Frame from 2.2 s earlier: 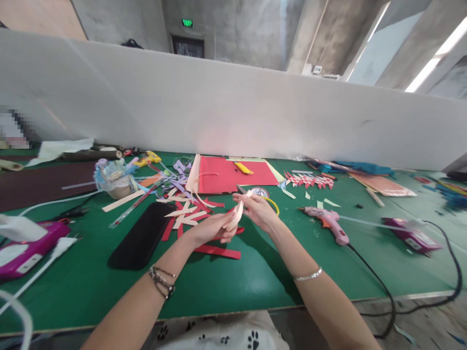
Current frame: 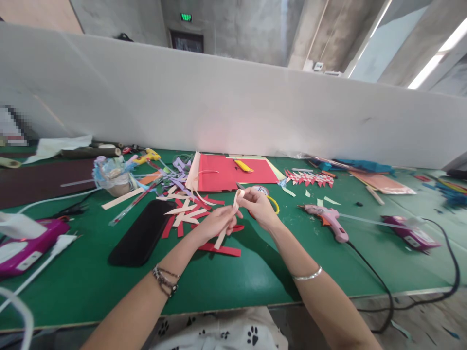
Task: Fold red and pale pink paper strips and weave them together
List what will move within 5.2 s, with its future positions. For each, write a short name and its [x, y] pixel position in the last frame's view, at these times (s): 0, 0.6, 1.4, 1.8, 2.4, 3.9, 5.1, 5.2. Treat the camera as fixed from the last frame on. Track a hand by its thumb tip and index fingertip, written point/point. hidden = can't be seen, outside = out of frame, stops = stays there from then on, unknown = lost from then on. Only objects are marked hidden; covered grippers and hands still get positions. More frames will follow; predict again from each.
pale pink paper strip: [231, 212] [235, 205] [230, 209] [228, 208] [230, 202] [226, 202] stops
left hand: [225, 206]/[226, 218] [220, 207]/[219, 217] [215, 210]/[211, 221] [216, 208]/[214, 215] [214, 202]/[218, 210] [209, 200]/[210, 204] [206, 196]/[205, 199] [204, 194]/[204, 197]
right hand: [225, 199]/[227, 200] [233, 193]/[236, 197] [221, 208]/[221, 213] [216, 211]/[216, 217] [220, 206]/[220, 210] stops

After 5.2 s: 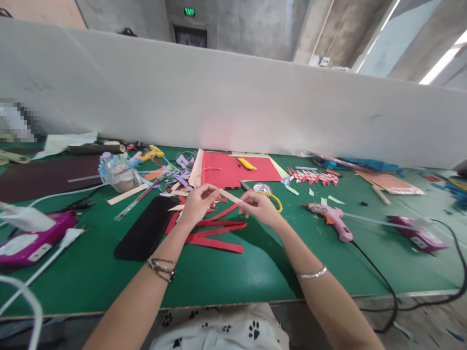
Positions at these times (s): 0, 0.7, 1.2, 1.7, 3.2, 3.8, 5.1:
pale pink paper strip: [228, 196] [226, 185] [230, 197] [231, 199] [231, 201] [229, 195] [230, 187]
left hand: [208, 191]/[207, 194] [191, 182]/[193, 183] [214, 195]/[213, 199] [216, 199]/[216, 197] [215, 198]/[217, 196] [205, 191]/[206, 189] [194, 185]/[195, 184]
right hand: [224, 204]/[227, 207] [237, 189]/[235, 190] [223, 199]/[220, 201] [224, 201]/[225, 209] [222, 202]/[223, 210] [232, 196]/[233, 202] [244, 186]/[245, 194]

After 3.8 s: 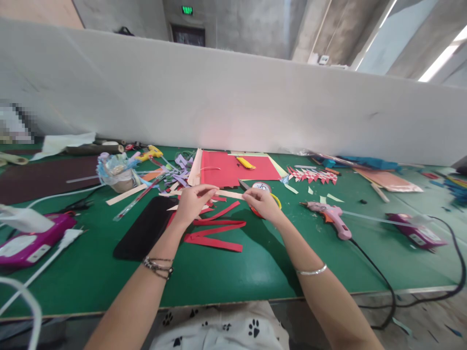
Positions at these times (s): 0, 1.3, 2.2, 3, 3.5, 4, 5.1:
pale pink paper strip: [228, 194] [229, 186] [236, 191] [229, 206] [227, 205] [237, 201] [234, 217]
left hand: [203, 190]/[205, 189] [192, 184]/[193, 184] [223, 197]/[224, 205] [227, 213]/[222, 222] [220, 220]/[207, 223] [219, 204]/[222, 226] [223, 210]/[224, 224]
right hand: [230, 195]/[231, 202] [242, 185]/[243, 193] [225, 192]/[225, 200] [222, 191]/[225, 200] [224, 190]/[227, 199] [232, 186]/[233, 194] [228, 193]/[231, 201]

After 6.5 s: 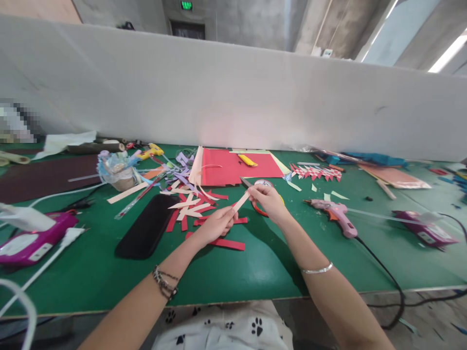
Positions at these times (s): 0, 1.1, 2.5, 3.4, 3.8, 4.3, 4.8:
pale pink paper strip: [239, 203] [239, 202] [221, 209] [227, 210] [236, 216] stops
pale pink paper strip: [201, 190] [201, 190] [201, 190] [204, 174] [227, 192] [242, 177] [249, 182]
left hand: [224, 207]/[222, 218] [213, 206]/[212, 219] [197, 202]/[201, 204] [206, 205]/[209, 206] [208, 203]/[207, 181] [186, 184]/[189, 177] [225, 197]/[230, 201]
right hand: [235, 188]/[235, 196] [241, 190]/[243, 200] [228, 198]/[228, 200] [200, 182]/[197, 188] [225, 200]/[223, 207] [246, 189]/[241, 194] [255, 183]/[248, 191]

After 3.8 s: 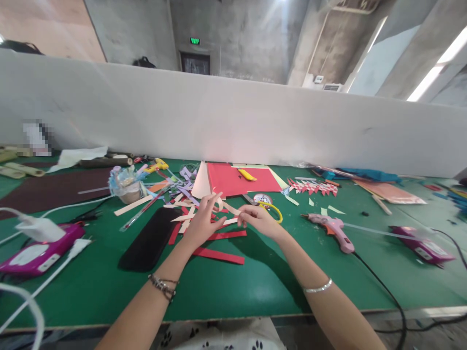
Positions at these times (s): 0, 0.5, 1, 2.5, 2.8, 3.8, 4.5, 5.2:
pale pink paper strip: [228, 206] [242, 193] [248, 197] [235, 214] [237, 214] [243, 212] [237, 215] [236, 216]
left hand: [210, 215]/[210, 195] [191, 198]/[193, 191] [226, 210]/[231, 214] [223, 212]/[219, 225] [226, 214]/[223, 227] [222, 214]/[220, 226] stops
right hand: [226, 214]/[224, 220] [245, 204]/[241, 208] [253, 197]/[247, 205] [226, 215]/[224, 215] [227, 213]/[225, 216] [242, 201]/[242, 216] [230, 215]/[230, 220] [228, 216]/[228, 222]

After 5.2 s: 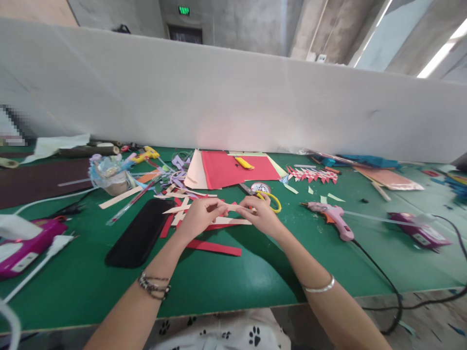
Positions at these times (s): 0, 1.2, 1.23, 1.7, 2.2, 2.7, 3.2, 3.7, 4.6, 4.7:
pale pink paper strip: [232, 207] [232, 210] [232, 210] [231, 208] [234, 209] [233, 207] [228, 199] [229, 193] stops
left hand: [214, 206]/[213, 215] [218, 210]/[218, 213] [218, 210]/[218, 213] [217, 208]/[218, 217] [220, 210]/[220, 219] [213, 206]/[219, 209] [204, 198]/[207, 205] [196, 194]/[200, 200] stops
right hand: [224, 208]/[223, 213] [220, 211]/[218, 218] [220, 211]/[218, 218] [219, 211]/[221, 219] [220, 213]/[221, 220] [223, 209]/[220, 216] [231, 203]/[230, 209] [241, 195]/[242, 202] [246, 188]/[250, 202] [246, 189]/[251, 202]

